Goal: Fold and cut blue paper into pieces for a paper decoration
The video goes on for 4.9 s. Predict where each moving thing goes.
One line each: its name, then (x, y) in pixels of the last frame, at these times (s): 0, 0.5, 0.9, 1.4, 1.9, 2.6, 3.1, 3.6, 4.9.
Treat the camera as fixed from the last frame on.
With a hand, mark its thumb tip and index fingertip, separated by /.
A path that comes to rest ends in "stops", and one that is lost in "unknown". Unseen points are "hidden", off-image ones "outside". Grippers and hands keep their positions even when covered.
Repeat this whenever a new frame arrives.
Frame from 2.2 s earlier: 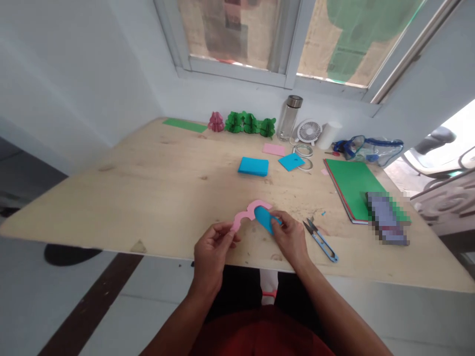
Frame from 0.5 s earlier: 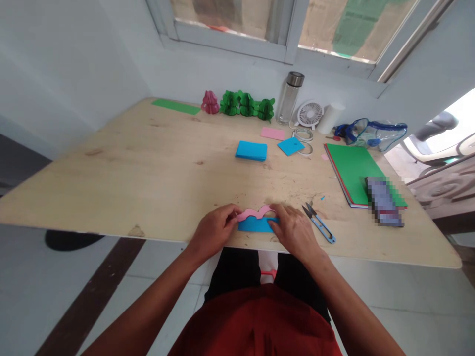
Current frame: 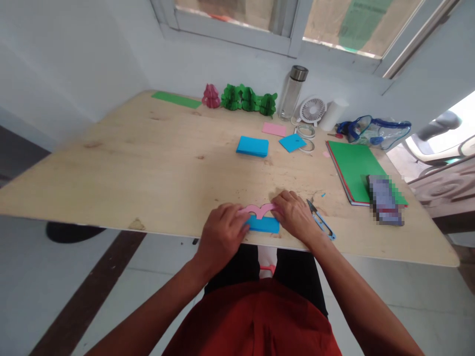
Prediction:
pink wavy paper template: (259, 211) (261, 211) (263, 215) (264, 217) (262, 219) (267, 217) (280, 221) (273, 217) (268, 214)
folded blue paper strip: (263, 224) (260, 221) (255, 214) (255, 214) (254, 214) (256, 216) (256, 213) (247, 213) (257, 213)
left hand: (247, 222)/(249, 217) (249, 220)/(251, 220) (246, 217)/(253, 215) (247, 218)/(254, 211) (246, 220)/(254, 211) (248, 206)/(254, 200) (244, 211)/(247, 206) (241, 212)/(239, 213) (249, 232)/(258, 220)
right hand: (275, 210)/(273, 207) (276, 209)/(277, 212) (276, 218)/(274, 221) (274, 220)/(267, 216) (272, 223)/(262, 219) (277, 223)/(268, 220) (290, 227)/(283, 222) (283, 222)/(277, 218) (276, 221)/(271, 215)

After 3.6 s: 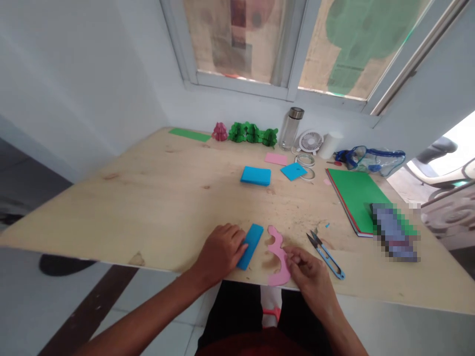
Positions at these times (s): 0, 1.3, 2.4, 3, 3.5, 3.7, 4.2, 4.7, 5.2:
pink wavy paper template: (277, 251) (272, 247) (265, 253) (264, 255) (262, 255) (260, 255) (259, 255) (260, 254) (265, 240)
folded blue paper strip: (250, 246) (260, 246) (260, 247) (258, 248) (258, 247) (258, 248) (257, 247) (258, 248) (263, 234)
left hand: (244, 245)/(242, 245) (253, 268)/(262, 253) (249, 258)/(263, 250) (250, 256)/(259, 251) (246, 252)/(256, 250) (247, 252)/(255, 251) (249, 254)/(256, 252) (248, 255)/(256, 251) (253, 243)/(260, 240)
right hand: (287, 257)/(281, 251) (280, 256)/(275, 248) (274, 263)/(265, 261) (271, 257)/(265, 248) (270, 240)/(270, 231) (266, 242)/(266, 227) (262, 241)/(263, 220) (260, 234)/(258, 222) (267, 221)/(263, 213)

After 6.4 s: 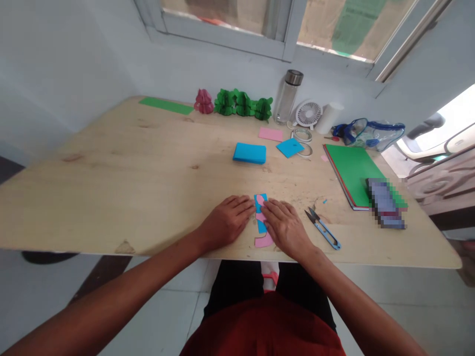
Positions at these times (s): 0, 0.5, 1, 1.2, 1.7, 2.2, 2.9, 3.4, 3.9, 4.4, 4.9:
right hand: (265, 222)/(259, 211) (264, 219)/(257, 210) (265, 218)/(258, 209) (265, 222)/(259, 211) (264, 231)/(257, 218) (270, 228)/(260, 215) (271, 224)/(258, 213) (269, 225)/(259, 213) (269, 228)/(262, 215) (273, 236)/(266, 222) (272, 237)/(266, 223)

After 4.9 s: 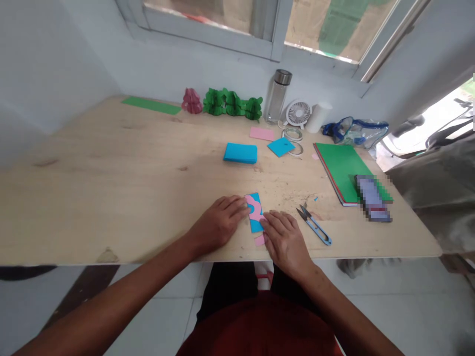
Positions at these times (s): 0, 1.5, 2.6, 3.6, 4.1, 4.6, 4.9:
right hand: (265, 237)/(258, 222) (258, 236)/(251, 222) (259, 224)/(251, 209) (256, 219)/(250, 207) stops

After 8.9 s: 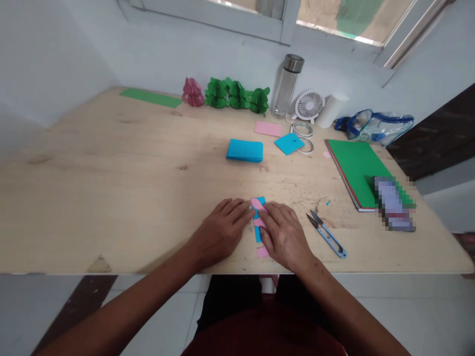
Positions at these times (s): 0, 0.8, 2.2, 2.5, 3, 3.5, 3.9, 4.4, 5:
pink wavy paper template: (259, 222) (260, 222) (260, 223) (260, 222) (260, 222) (260, 224) (260, 223) (260, 223) (272, 208)
right hand: (262, 228)/(255, 213) (263, 229)/(255, 212) (263, 228)/(256, 213) (263, 228)/(256, 213) (263, 229)/(255, 212) (263, 228)/(256, 212) (263, 229)/(256, 214) (263, 228)/(256, 213) (278, 214)/(273, 204)

